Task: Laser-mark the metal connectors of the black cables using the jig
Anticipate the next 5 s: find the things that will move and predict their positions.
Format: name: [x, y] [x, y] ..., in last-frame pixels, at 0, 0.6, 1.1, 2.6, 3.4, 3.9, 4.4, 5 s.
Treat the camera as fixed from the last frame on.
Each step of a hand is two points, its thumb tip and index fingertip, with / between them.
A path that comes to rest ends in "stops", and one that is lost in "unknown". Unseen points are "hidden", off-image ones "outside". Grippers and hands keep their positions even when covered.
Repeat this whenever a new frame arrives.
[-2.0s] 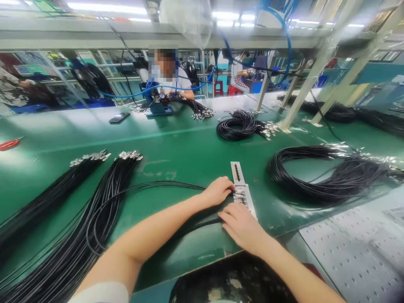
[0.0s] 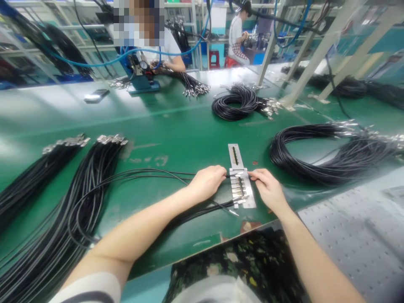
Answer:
small bunch of black cables with metal connectors: [87, 194] [96, 190] [87, 196] [104, 185] [89, 202] [92, 199] [102, 191] [95, 201]
left hand: [224, 178]/[223, 179] [223, 181]/[232, 178] [220, 195]/[222, 192] [224, 186]/[233, 184] [216, 202]/[216, 205] [221, 188]/[220, 192] [225, 192]/[233, 188] [225, 197]/[224, 200]
right hand: [258, 179]/[247, 175] [254, 184]/[239, 179] [260, 181]/[247, 177] [255, 188]/[242, 183] [264, 187]/[250, 182] [261, 191]/[245, 186] [256, 190]/[244, 189] [270, 193]/[256, 190]

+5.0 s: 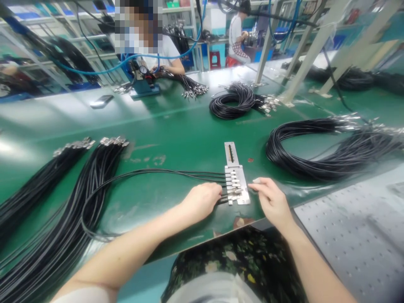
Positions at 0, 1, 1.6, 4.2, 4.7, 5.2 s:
small bunch of black cables with metal connectors: [92, 196] [105, 186] [96, 193] [83, 212] [84, 198] [105, 187]
left hand: [218, 194]/[217, 197] [220, 194]/[228, 189] [216, 198]/[214, 201] [226, 195]/[231, 183] [240, 212]/[237, 181] [240, 203]/[240, 178]
right hand: [262, 189]/[248, 186] [254, 192]/[240, 188] [261, 191]/[247, 187] unknown

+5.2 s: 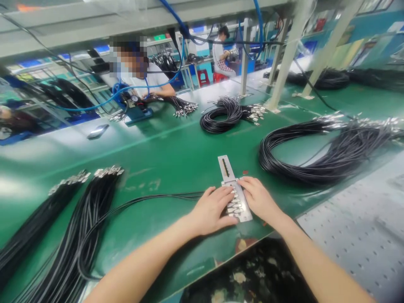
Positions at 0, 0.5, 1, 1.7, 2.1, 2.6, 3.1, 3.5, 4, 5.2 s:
small bunch of black cables with metal connectors: [92, 230] [117, 207] [135, 194] [99, 222] [96, 227] [107, 221] [116, 212] [128, 202] [122, 207] [87, 235]
left hand: [238, 223]/[236, 195] [218, 190]/[218, 194] [218, 189]/[219, 194] [226, 202]/[231, 192] [236, 224]/[237, 196] [239, 221]/[238, 197] [220, 198]/[215, 202] [220, 198]/[219, 205] [221, 197]/[220, 204] [245, 220]/[239, 195]
right hand: [247, 189]/[236, 182] [229, 199]/[230, 186] [226, 202]/[229, 185] [230, 197]/[230, 188] [240, 181]/[236, 188] [225, 158]/[224, 153] [232, 209]/[232, 194] [231, 209]/[233, 193] [231, 208]/[233, 195] [217, 160]/[222, 154]

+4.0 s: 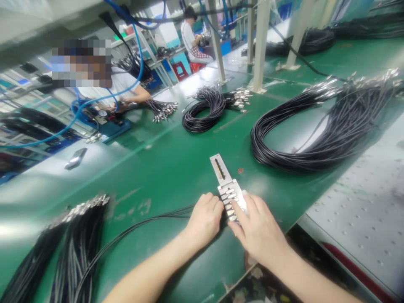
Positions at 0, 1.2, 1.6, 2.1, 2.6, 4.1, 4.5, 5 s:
silver metal jig with slotted lid: [234, 202] [238, 202] [238, 211] [241, 211] outside outside outside outside
small bunch of black cables with metal connectors: [95, 261] [66, 298] outside [84, 290] [216, 226] [374, 286] [382, 288] [385, 289]
left hand: [219, 206]/[220, 214] [250, 229]/[238, 200] [214, 200]/[218, 198] [232, 198]/[234, 197] [379, 209]/[386, 215] [398, 224]/[390, 228] stops
right hand: [231, 219]/[232, 201] [207, 162]/[212, 154] [221, 197]/[231, 188] [239, 243]/[250, 236] outside outside outside outside

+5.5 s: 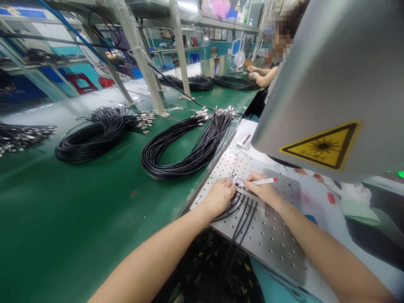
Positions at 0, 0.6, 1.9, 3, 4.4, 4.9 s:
small bunch of black cables with metal connectors: [237, 233] [239, 232] [240, 243] [249, 255] stops
white marker pen with red end: [261, 182] [280, 188] [317, 212] stops
left hand: [233, 191]/[231, 194] [233, 191]/[231, 194] [231, 191]/[232, 181] unknown
right hand: [246, 183]/[249, 187] [264, 188]/[269, 195] [261, 204]/[262, 192] [310, 246]/[304, 235] stops

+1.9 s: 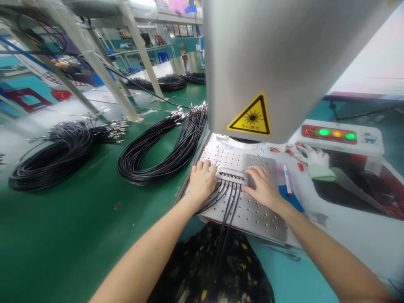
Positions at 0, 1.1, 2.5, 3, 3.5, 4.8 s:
small bunch of black cables with metal connectors: [226, 221] [231, 226] [231, 226] [231, 226] [231, 226] [205, 225]
right hand: [245, 185]/[243, 174] [286, 208]/[281, 201] [287, 205]/[282, 201] [286, 206]/[281, 202] [270, 189]/[267, 180] [238, 192]/[234, 185]

